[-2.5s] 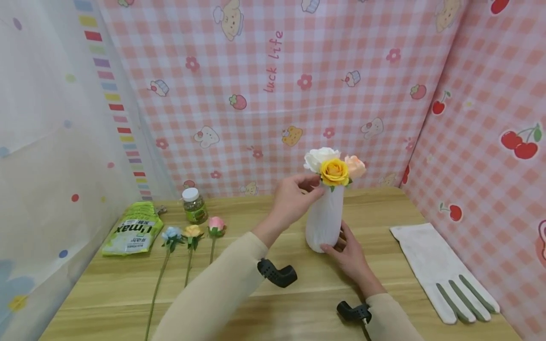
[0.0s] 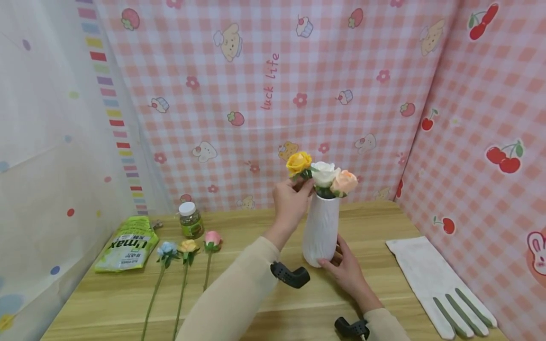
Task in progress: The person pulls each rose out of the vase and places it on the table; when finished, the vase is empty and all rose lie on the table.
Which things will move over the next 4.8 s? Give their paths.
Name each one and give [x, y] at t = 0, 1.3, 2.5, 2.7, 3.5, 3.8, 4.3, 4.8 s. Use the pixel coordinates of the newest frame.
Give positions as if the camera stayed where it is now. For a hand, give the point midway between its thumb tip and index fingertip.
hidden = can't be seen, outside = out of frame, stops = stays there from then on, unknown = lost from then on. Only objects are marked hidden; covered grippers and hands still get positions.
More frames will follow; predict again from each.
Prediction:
deep yellow rose: [299, 163] [235, 134] [224, 214] [230, 218] [228, 234] [231, 237] [234, 239] [236, 239]
left hand: [311, 179] [259, 149] [231, 229] [232, 233] [234, 250] stops

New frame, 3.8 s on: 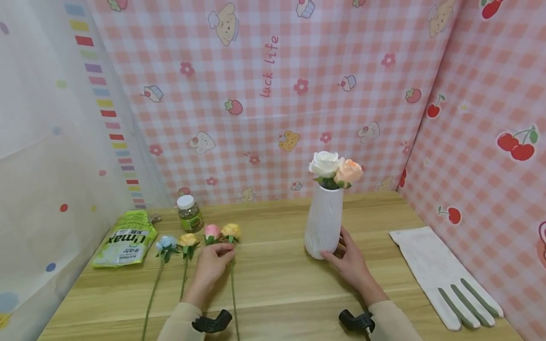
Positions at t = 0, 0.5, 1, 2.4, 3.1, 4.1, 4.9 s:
deep yellow rose: [231, 231] [234, 233] [236, 233] [236, 234] [254, 236] [233, 230] [236, 231]
left hand: [236, 245] [235, 246] [234, 247] [232, 245] [250, 260] [234, 250] [237, 253]

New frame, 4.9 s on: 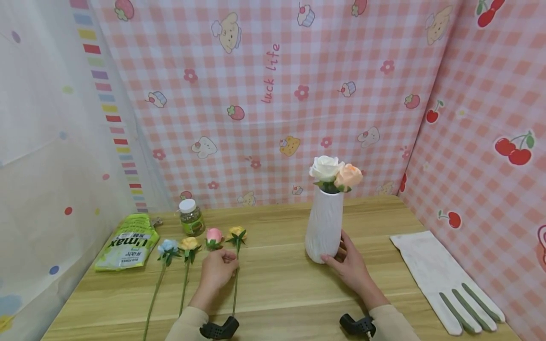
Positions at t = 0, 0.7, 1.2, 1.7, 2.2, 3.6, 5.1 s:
peach rose: [349, 176] [349, 176] [349, 176] [349, 176] [344, 171] [311, 164] [280, 142]
left hand: [238, 256] [240, 245] [307, 203] [341, 190] [341, 189] [317, 180] [300, 160]

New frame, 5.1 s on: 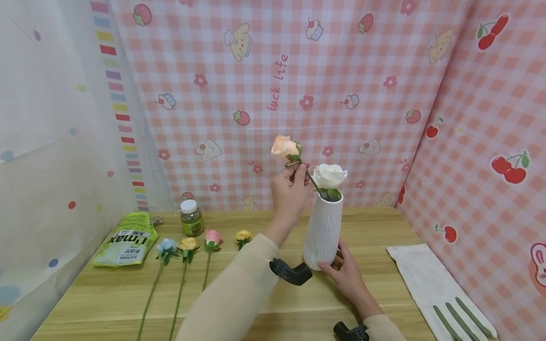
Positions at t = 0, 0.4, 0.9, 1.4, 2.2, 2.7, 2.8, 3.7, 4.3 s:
peach rose: [284, 148] [244, 150] [221, 170] [187, 195] [265, 226] [257, 235] [254, 235] [245, 235] [244, 237]
left hand: [303, 166] [271, 160] [250, 177] [219, 195] [269, 241] [259, 250] [256, 250] [246, 250] [247, 257]

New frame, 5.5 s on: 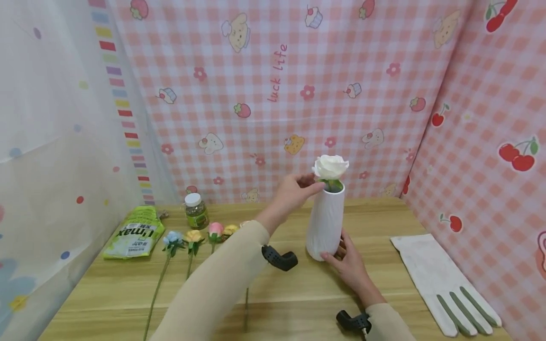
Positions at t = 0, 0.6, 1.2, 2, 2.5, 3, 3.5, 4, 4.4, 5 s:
white rose: [330, 167] [331, 167] [325, 158] [317, 162] [316, 161] [310, 155] [296, 148] [276, 139] [273, 137] [259, 132]
left hand: [317, 180] [330, 179] [326, 173] [319, 179] [319, 177] [318, 172] [309, 164] [294, 153] [296, 150] [288, 144]

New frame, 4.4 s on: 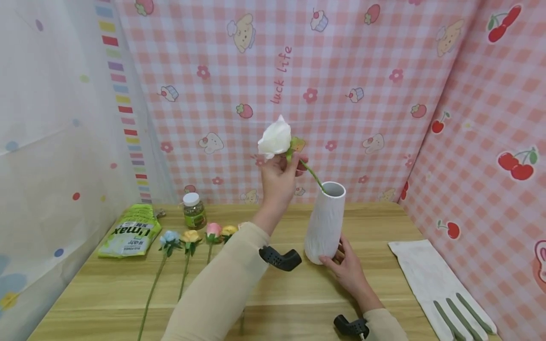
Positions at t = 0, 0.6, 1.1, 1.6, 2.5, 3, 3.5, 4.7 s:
white rose: [276, 138] [261, 133] [195, 142] [248, 190] [270, 225] [267, 226] stops
left hand: [299, 152] [291, 146] [231, 150] [255, 209] [268, 238] [265, 240] [263, 241] [257, 244]

